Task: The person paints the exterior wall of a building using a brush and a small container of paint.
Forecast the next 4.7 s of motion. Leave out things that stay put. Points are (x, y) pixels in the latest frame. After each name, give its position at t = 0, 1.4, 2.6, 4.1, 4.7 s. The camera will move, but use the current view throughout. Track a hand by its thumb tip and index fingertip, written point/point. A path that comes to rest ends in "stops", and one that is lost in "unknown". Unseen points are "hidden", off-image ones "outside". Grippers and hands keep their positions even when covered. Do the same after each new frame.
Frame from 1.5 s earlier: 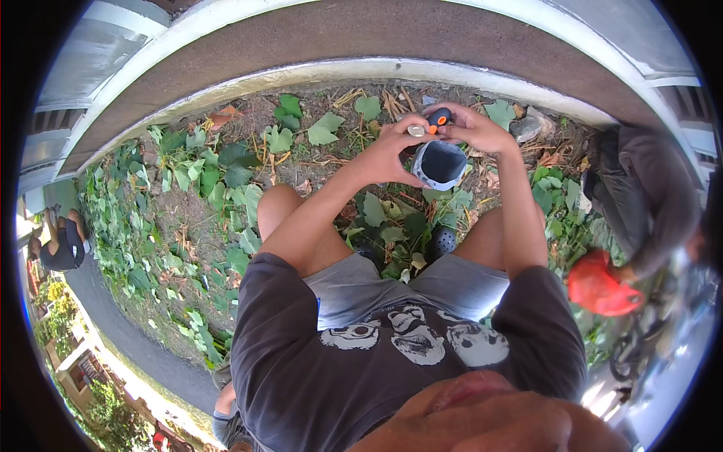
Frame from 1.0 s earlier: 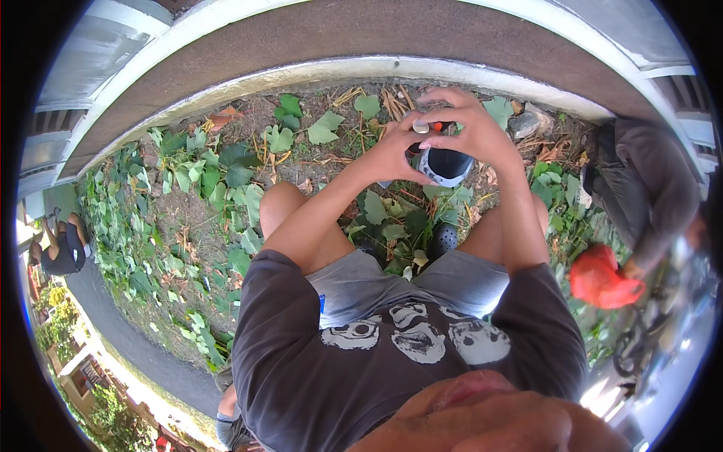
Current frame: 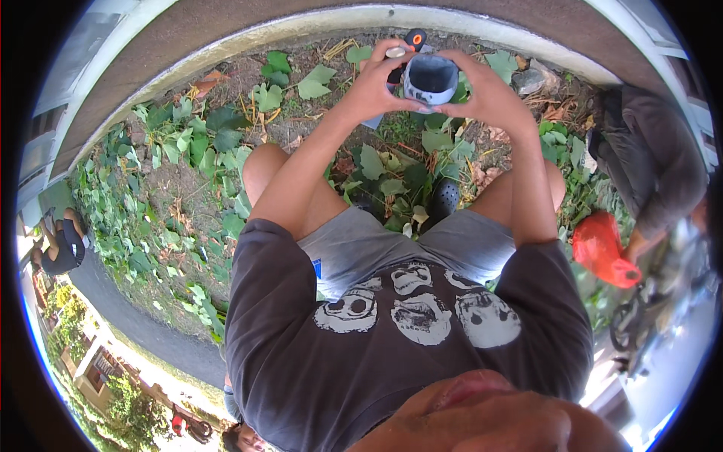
small plastic cup of gray paint: (430, 81) (411, 121) (411, 121) (411, 125) (406, 90)
paintbrush with cream handle: (395, 53) (394, 49) (484, 26) (484, 63) (444, 60)
scraper with black and orange handle: (411, 45) (394, 65) (393, 74) (394, 123) (378, 94)
left hand: (418, 111)/(418, 59) (412, 97)/(413, 57) (405, 89)/(399, 47) (405, 137)/(410, 110) (397, 109)/(391, 73)
right hand: (442, 110)/(440, 56) (441, 53)/(442, 51) (495, 15)/(505, 13) (502, 44)/(505, 42) (466, 41)/(470, 42)

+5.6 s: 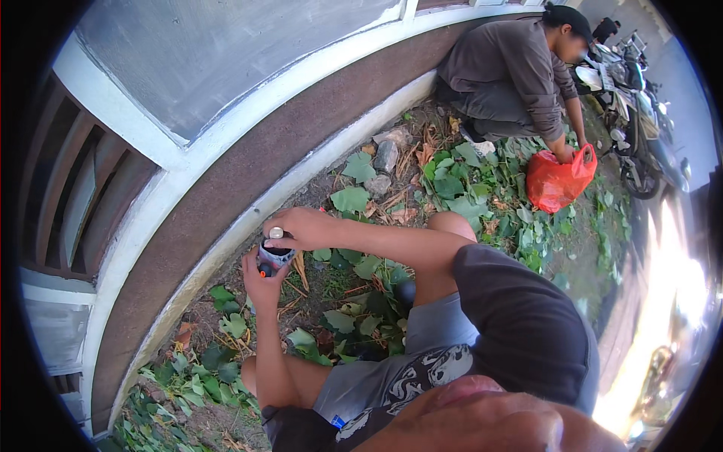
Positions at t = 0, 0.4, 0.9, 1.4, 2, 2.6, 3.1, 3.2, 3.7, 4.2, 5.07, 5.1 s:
small plastic cup of gray paint: (275, 255) (264, 251) (276, 255) (271, 252) (284, 254) (288, 240) (274, 244) (273, 239) (281, 239) (287, 245) (294, 243) (294, 243)
paintbrush with cream handle: (277, 235) (271, 246) (279, 236) (276, 244) (287, 226) (308, 195) (300, 194) (310, 175) (436, 39) (420, 31) (396, 32) (411, 28)
scraper with black and orange handle: (265, 270) (259, 270) (267, 270) (261, 269) (270, 268) (276, 255) (270, 262) (267, 259) (271, 261) (275, 265) (280, 263) (280, 264)
left hand: (287, 264)/(260, 248) (279, 263)/(250, 245) (288, 266)/(261, 246) (282, 262)/(253, 243) (292, 266)/(266, 242) (298, 255)/(271, 230) (289, 257)/(261, 236) (289, 254)/(260, 234) (292, 256)/(264, 236) (296, 261)/(269, 240) (302, 260)/(276, 237) (301, 260)/(276, 238)
right hand: (273, 248)/(277, 236) (279, 259)/(272, 248) (275, 249)/(278, 238) (291, 256)/(282, 247) (285, 206)/(291, 211) (318, 161)/(321, 173) (307, 166)/(315, 167) (317, 151)/(324, 153) (467, 46)/(458, 42) (422, 41)/(426, 34) (417, 44)/(414, 33) (427, 43)/(424, 33)

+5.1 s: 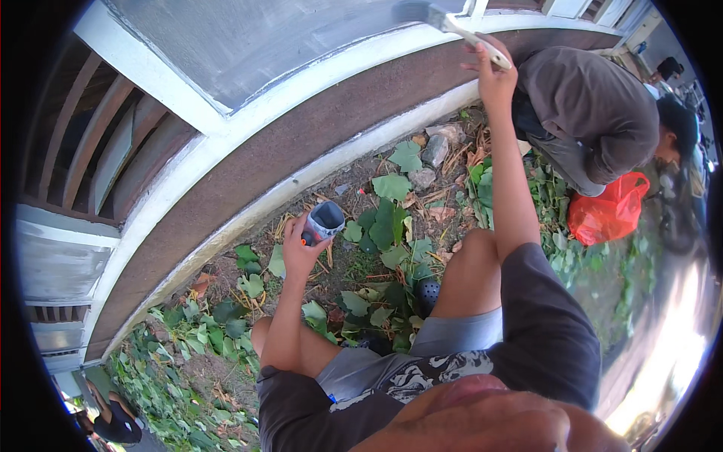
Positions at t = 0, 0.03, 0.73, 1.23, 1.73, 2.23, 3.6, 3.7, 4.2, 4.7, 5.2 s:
paintbrush with cream handle: (458, 28) (474, 27) (437, 36) (506, 23) (484, 36) (427, 46) (495, 27) (506, 32) (485, 18) (486, 22) outside
right hand: (478, 45)/(476, 33) (488, 45)/(487, 34) (463, 57)/(461, 44) (510, 37)/(512, 27) (492, 55)/(494, 48) (454, 69)/(452, 55) (511, 46)/(510, 38) (514, 49)/(514, 41) (492, 41)/(496, 32) (491, 40)/(494, 29) outside

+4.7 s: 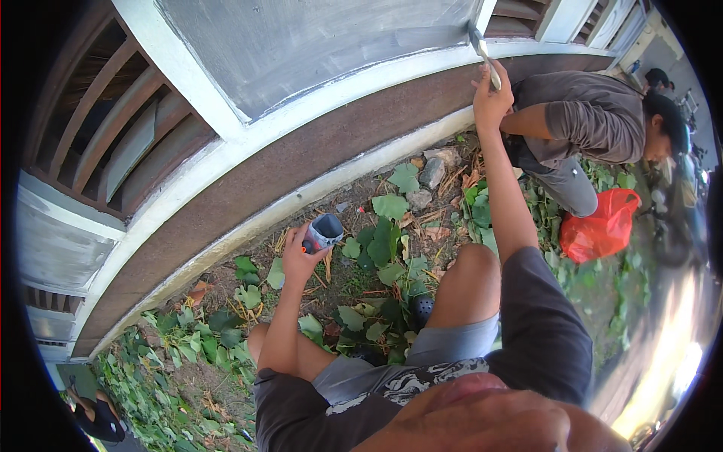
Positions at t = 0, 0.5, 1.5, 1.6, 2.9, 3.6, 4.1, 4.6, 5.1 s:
paintbrush with cream handle: (482, 51) outside (501, 23) (494, 36) (498, 39) (495, 46) (494, 51) (497, 34) (493, 43)
right hand: (486, 68)/(489, 58) outside (509, 34)/(511, 29) (503, 47)/(505, 43) (508, 44)/(508, 40) (503, 50)/(506, 46) (499, 45)/(503, 44) (503, 31)/(505, 30) (498, 38)/(500, 38)

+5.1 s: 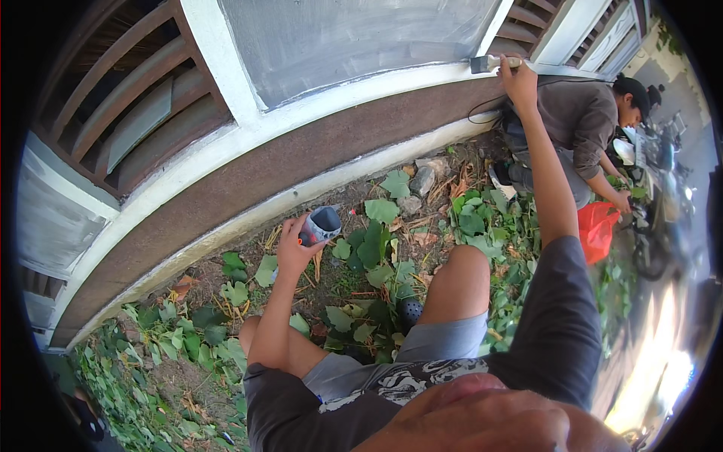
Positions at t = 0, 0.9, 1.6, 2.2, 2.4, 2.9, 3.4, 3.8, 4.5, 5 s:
small plastic cup of gray paint: (322, 225) (341, 226) (435, 195) (307, 183) (244, 100) (229, 2) outside (292, 3) (250, 15) (235, 10)
paintbrush with cream handle: (496, 62) (557, 4) (591, 33) outside hidden hidden hidden hidden outside outside
scraper with black and orange handle: (304, 238) (324, 245) (395, 231) (214, 322) (128, 223) (140, 58) (249, 8) (219, 38) (170, 60) (153, 54)
left hand: (325, 242)/(307, 215) (348, 245)/(326, 216) (453, 242)/(399, 173) (371, 308)/(215, 148) (262, 231)/(155, 97) (228, 38)/(181, 6) (344, 11)/outside (312, 32)/outside (254, 44)/(205, 15) (243, 40)/(199, 6)
right hand: (501, 58)/(502, 58) (581, 28)/(582, 24) (629, 57)/(615, 59) (611, 8)/(601, 9) unknown

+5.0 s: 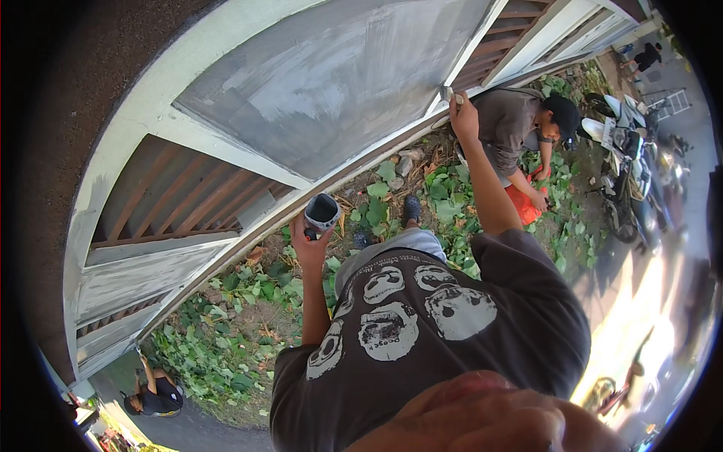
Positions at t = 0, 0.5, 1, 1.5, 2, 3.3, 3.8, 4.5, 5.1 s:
paintbrush with cream handle: (452, 97) (472, 67) (498, 42) (448, 100) (488, 46) (452, 113) (357, 113) (465, 61) (449, 49)
right hand: (452, 97)/(454, 96) (474, 78)/(479, 70) (491, 67)/(500, 58) (446, 114)/(448, 105) (480, 77)/(487, 67) (454, 121)/(457, 112) (401, 142)/(390, 117) (457, 92)/(465, 75) (465, 82)/(467, 63)

